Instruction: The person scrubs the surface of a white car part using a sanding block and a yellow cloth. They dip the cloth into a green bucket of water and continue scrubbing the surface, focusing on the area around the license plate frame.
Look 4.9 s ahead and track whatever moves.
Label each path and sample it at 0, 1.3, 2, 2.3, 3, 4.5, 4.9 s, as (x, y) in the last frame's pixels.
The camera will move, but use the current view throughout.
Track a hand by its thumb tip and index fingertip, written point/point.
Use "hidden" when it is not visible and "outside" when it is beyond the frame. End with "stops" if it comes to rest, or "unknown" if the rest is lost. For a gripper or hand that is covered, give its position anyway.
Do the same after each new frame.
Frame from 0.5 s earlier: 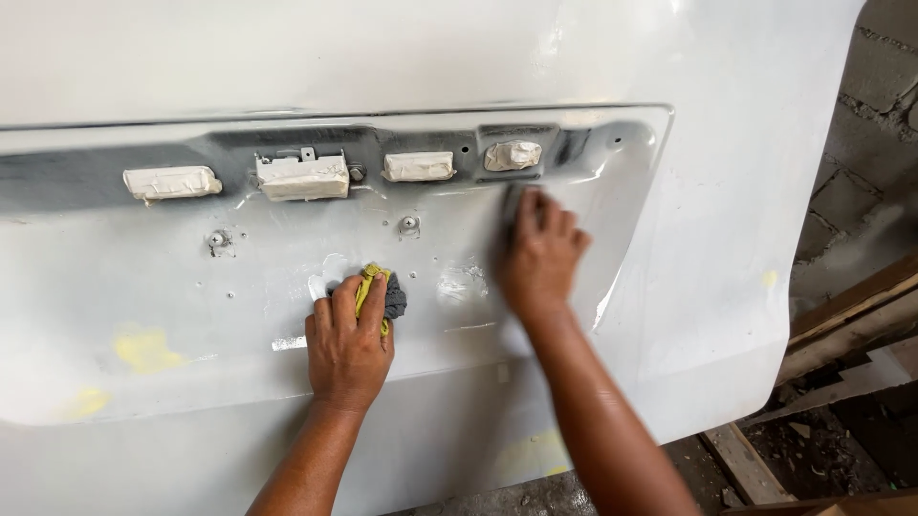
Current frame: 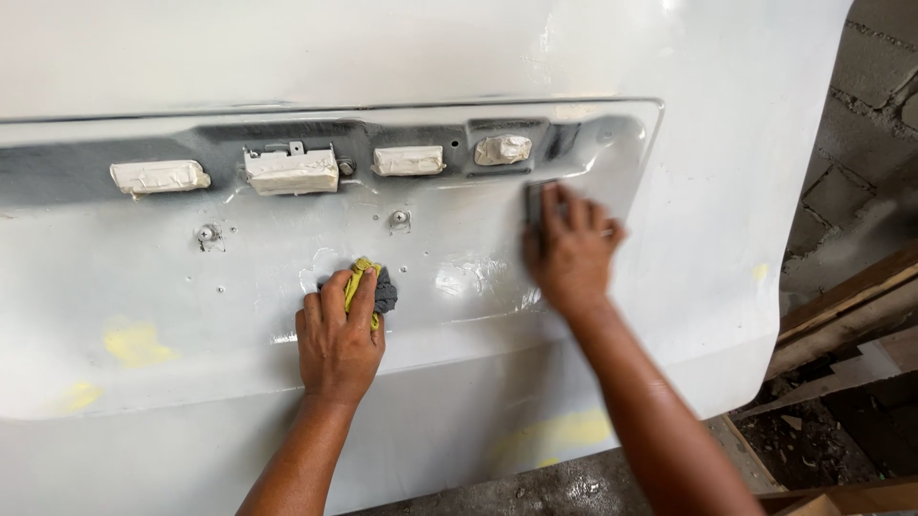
dark gray sanding block: (545, 205) (489, 288) (574, 200) (552, 257) (461, 334) (561, 235) (516, 220)
bunched yellow and gray cloth: (369, 290) (370, 291) (368, 292) (366, 292) (355, 299) (312, 306) (308, 307)
left hand: (373, 318)/(369, 270) (374, 316)/(367, 272) (374, 318)/(369, 276) (369, 319)/(365, 277) (360, 322)/(358, 284) (324, 323)/(306, 293) (324, 328)/(305, 296)
right hand: (535, 231)/(550, 186) (521, 290)/(483, 282) (567, 256)/(562, 202) (556, 318)/(542, 254) (448, 389)/(446, 334) (514, 294)/(532, 235) (492, 279)/(504, 217)

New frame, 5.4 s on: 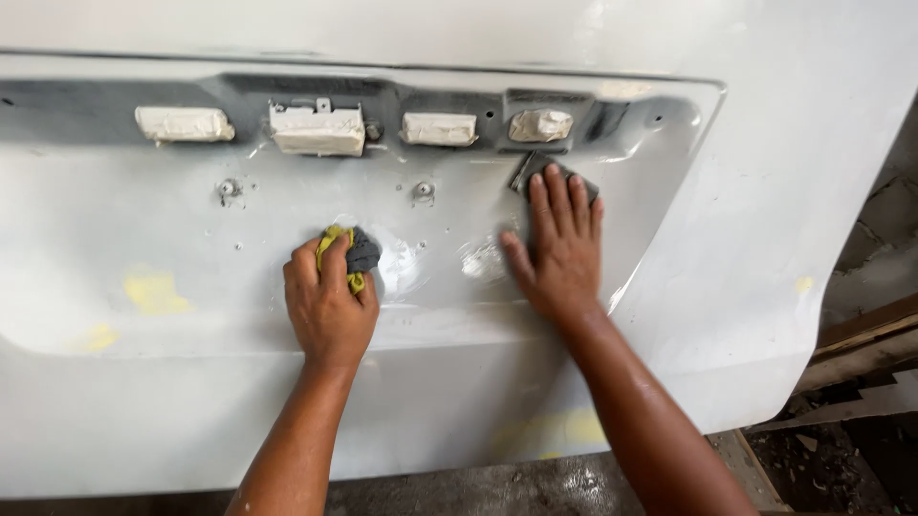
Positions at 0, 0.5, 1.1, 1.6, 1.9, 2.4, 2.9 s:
dark gray sanding block: (552, 182) (560, 193) (560, 185) (547, 196) (577, 200) (567, 204) (550, 188)
right hand: (497, 240)/(533, 180) (502, 238)/(538, 181) (494, 236)/(539, 170) (481, 257)/(520, 188) (542, 265)/(563, 193) (526, 294)/(539, 219) (480, 269)/(522, 194)

